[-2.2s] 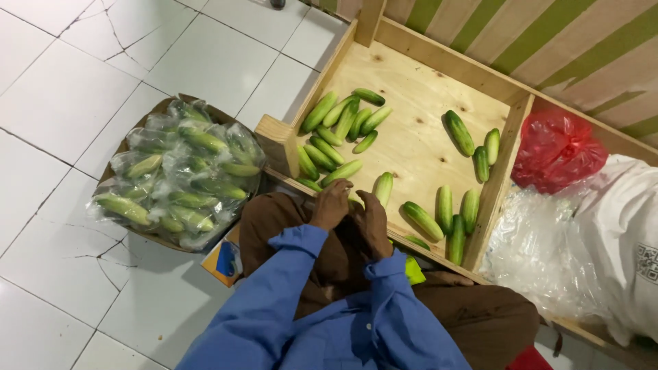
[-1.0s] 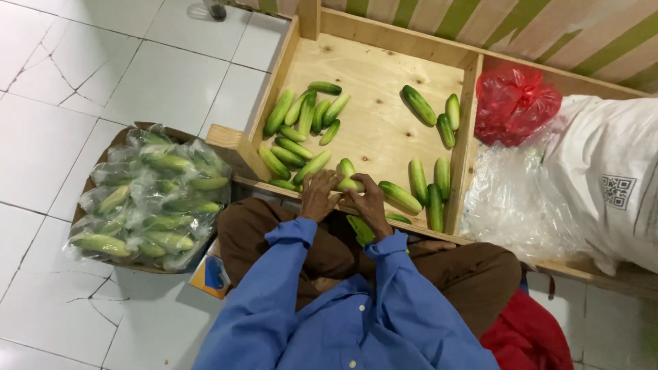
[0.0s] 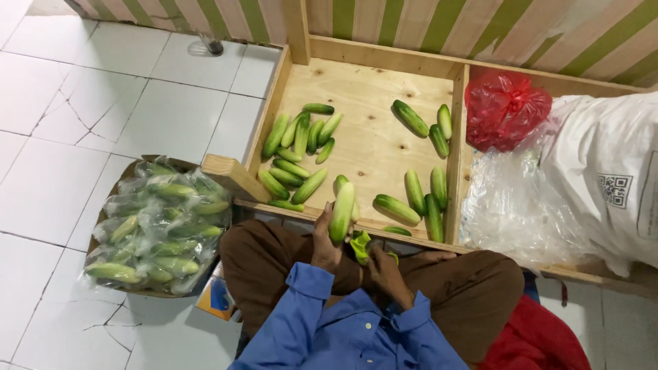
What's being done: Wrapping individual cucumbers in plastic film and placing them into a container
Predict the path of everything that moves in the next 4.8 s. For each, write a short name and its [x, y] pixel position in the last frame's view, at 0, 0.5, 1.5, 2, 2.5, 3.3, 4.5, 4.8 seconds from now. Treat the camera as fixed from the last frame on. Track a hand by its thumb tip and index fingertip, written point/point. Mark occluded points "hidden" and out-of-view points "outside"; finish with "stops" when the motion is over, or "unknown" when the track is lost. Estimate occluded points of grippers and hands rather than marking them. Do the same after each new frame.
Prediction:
pale green cucumber: [341, 212] [364, 222] [368, 215] [386, 238] [380, 220] [415, 207] [452, 214] [429, 211]
yellow-green cloth: [361, 247] [354, 239] [370, 238] [397, 213] [384, 234] [384, 254] stops
small clear plastic bag: hidden hidden hidden hidden hidden hidden [499, 212] [466, 202]
left hand: [331, 206]/[345, 200] [350, 229]/[360, 221] [355, 217]/[363, 211] [375, 227]/[383, 215] [381, 219]/[385, 222] [416, 194]/[417, 201] [455, 206]/[458, 210] [428, 198]/[442, 202]
right hand: [366, 259]/[368, 255] [364, 266]/[363, 251] [367, 267]/[370, 254] [412, 219]/[406, 204] [396, 232]/[387, 236] [435, 233]/[437, 228] [509, 208]/[508, 202] [493, 208]/[478, 204]

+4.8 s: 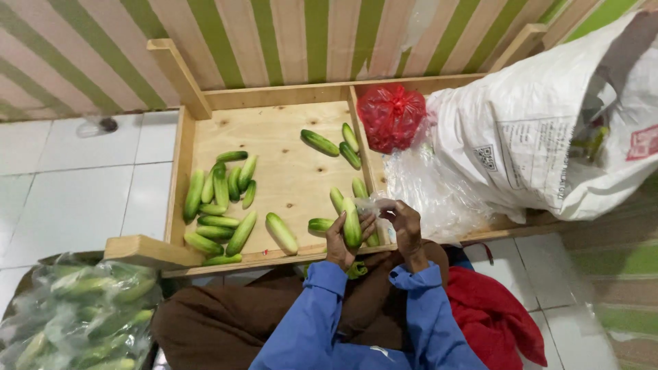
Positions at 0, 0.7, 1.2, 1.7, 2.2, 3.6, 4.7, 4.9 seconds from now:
pale green cucumber: [351, 223] [278, 237] [285, 246] [296, 239] [302, 253] [301, 256] [309, 243] [312, 238]
small clear plastic bag: [372, 207] [312, 211] [272, 223] [268, 230] [259, 229] [300, 244] [310, 240] [313, 236]
left hand: [345, 212]/[359, 211] [270, 228]/[276, 223] [276, 235]/[286, 227] [268, 231]/[268, 230] [257, 236]/[252, 228] [307, 247]/[304, 243] [300, 231]/[303, 229] [298, 229]/[304, 228]
right hand: [394, 205]/[383, 205] [332, 217]/[335, 212] [298, 247]/[284, 244] [295, 251]/[300, 237] [305, 266]/[310, 246] [312, 256]/[313, 253] [320, 233]/[319, 233] [324, 241]/[326, 225]

